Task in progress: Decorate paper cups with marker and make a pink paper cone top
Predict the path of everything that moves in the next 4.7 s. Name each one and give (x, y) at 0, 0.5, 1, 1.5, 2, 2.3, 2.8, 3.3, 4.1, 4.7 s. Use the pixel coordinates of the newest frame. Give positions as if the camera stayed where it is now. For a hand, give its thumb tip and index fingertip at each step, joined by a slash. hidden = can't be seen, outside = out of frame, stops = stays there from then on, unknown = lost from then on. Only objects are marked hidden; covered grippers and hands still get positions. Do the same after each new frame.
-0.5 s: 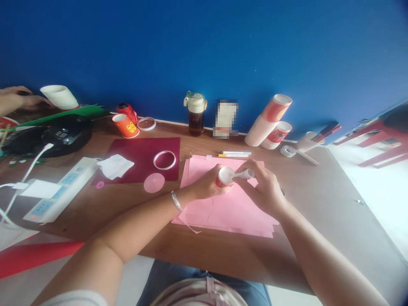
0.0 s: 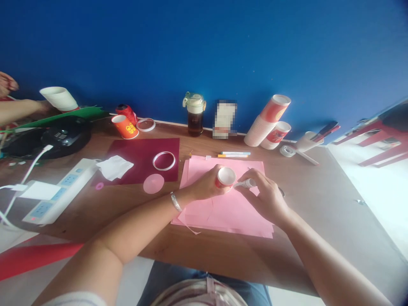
small white glue tube: (245, 184) (248, 185) (256, 171) (256, 179) (252, 180) (250, 177) (248, 179) (247, 163) (244, 160) (234, 162)
left hand: (232, 189)/(230, 178) (231, 189)/(229, 177) (234, 195)/(229, 171) (247, 189)/(245, 159) (250, 183)/(249, 179) (247, 179)/(245, 175) (247, 181)/(244, 176) (249, 169)/(244, 161) (216, 157)/(218, 153) (225, 163)/(224, 160)
right hand: (239, 183)/(242, 183) (241, 186)/(243, 185) (261, 169)/(260, 172) (264, 177)/(258, 174) (266, 179)/(256, 173) (260, 183)/(255, 172) (260, 181)/(251, 177) (260, 168)/(253, 163) (247, 161)/(245, 159) (241, 165)/(237, 162)

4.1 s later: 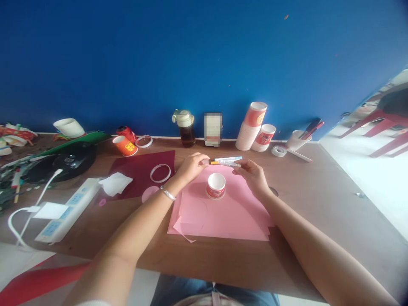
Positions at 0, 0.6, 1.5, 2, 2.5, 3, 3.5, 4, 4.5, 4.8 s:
pink paper cone: (149, 194) (149, 194) (149, 194) (155, 196) (153, 194) (158, 194) (158, 196) (153, 197) (220, 178) (219, 180)
left hand: (208, 164)/(210, 161) (216, 170)/(215, 167) (202, 166)/(214, 163) (156, 199)/(163, 180) (147, 200)/(156, 189) (157, 200)/(162, 187) (159, 196)/(155, 196) (148, 195)/(144, 187) (200, 159)/(198, 161) (208, 165)/(204, 177)
right hand: (234, 166)/(235, 164) (231, 170)/(228, 168) (243, 170)/(241, 167) (245, 166)/(243, 163) (255, 164)/(250, 160) (190, 233)/(186, 233) (162, 200)/(164, 186) (163, 201)/(166, 191) (236, 175)/(239, 185) (231, 178)/(237, 186)

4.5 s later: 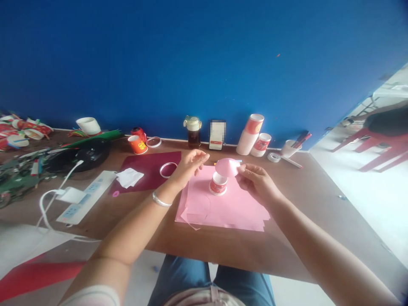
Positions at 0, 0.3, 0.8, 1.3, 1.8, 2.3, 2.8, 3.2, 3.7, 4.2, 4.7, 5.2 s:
pink paper cone: (227, 167) (224, 173) (225, 174) (223, 175) (222, 175) stops
left hand: (210, 155)/(206, 158) (214, 162)/(209, 173) (218, 172)/(210, 179) (216, 173)/(209, 177) (216, 175)/(210, 178) (215, 176)/(210, 179) (214, 176)/(212, 179) (215, 176)/(211, 179) (215, 175)/(211, 177) (215, 173)/(211, 177) (216, 166)/(213, 175) (219, 168)/(216, 174)
right hand: (238, 167)/(240, 177) (234, 172)/(238, 180) (233, 176)/(235, 183) (231, 176)/(236, 184) (230, 178)/(235, 185) (228, 179)/(231, 185) (228, 179)/(231, 185) (229, 177)/(232, 185) (228, 171)/(232, 181) (227, 174)/(232, 183) stops

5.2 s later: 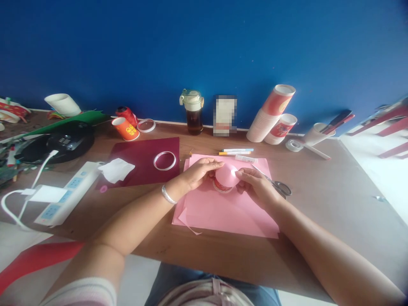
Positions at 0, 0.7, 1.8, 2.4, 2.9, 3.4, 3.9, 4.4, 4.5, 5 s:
left hand: (226, 163)/(222, 169) (226, 163)/(221, 169) (229, 173)/(237, 162) (233, 185)/(239, 164) (234, 185)/(241, 163) (235, 186)/(240, 163) (226, 169)/(233, 155) (221, 163)/(231, 161) (222, 161)/(233, 162) (227, 163)/(231, 167)
right hand: (236, 172)/(242, 182) (236, 172)/(242, 182) (238, 172)/(241, 182) (245, 169)/(242, 164) (235, 180)/(232, 165) (234, 179)/(230, 165) (233, 179)/(229, 168) stops

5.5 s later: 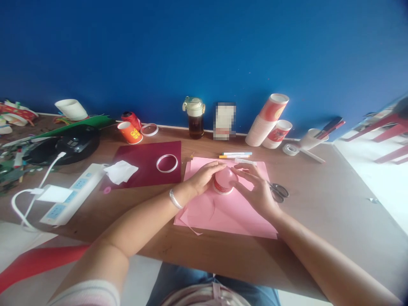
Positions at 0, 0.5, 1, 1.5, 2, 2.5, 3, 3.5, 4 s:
left hand: (227, 163)/(230, 168) (223, 159)/(230, 163) (232, 183)/(237, 166) (232, 183)/(235, 166) (232, 183)/(235, 167) (235, 187)/(235, 168) (233, 188)/(237, 166) (230, 186)/(234, 163) (227, 184)/(234, 162)
right hand: (232, 180)/(228, 170) (231, 180)/(228, 171) (232, 180)/(228, 170) (236, 176)/(227, 167) (232, 180)/(228, 164) (236, 179)/(233, 166) (232, 182)/(229, 167) (233, 182)/(230, 166) (231, 181)/(228, 162)

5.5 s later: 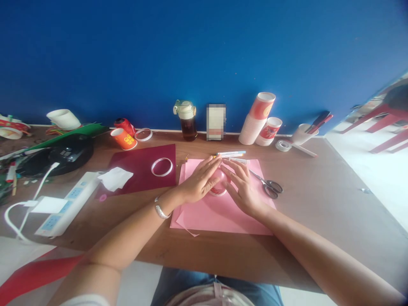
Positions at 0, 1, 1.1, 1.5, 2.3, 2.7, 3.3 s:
short red and white paper cup: (218, 189) (217, 187) (216, 187) (196, 162) (186, 150) stops
pink paper cone: (219, 178) (218, 177) (218, 178) (195, 151) (184, 140) stops
tea bottle with cream lid: (187, 121) (187, 121) (187, 121) (187, 121) (187, 121) (186, 117) (157, 121)
right hand: (224, 181)/(218, 164) (236, 171)/(233, 161) (235, 172)/(233, 162) (233, 177)/(231, 165) (231, 178)/(225, 172) stops

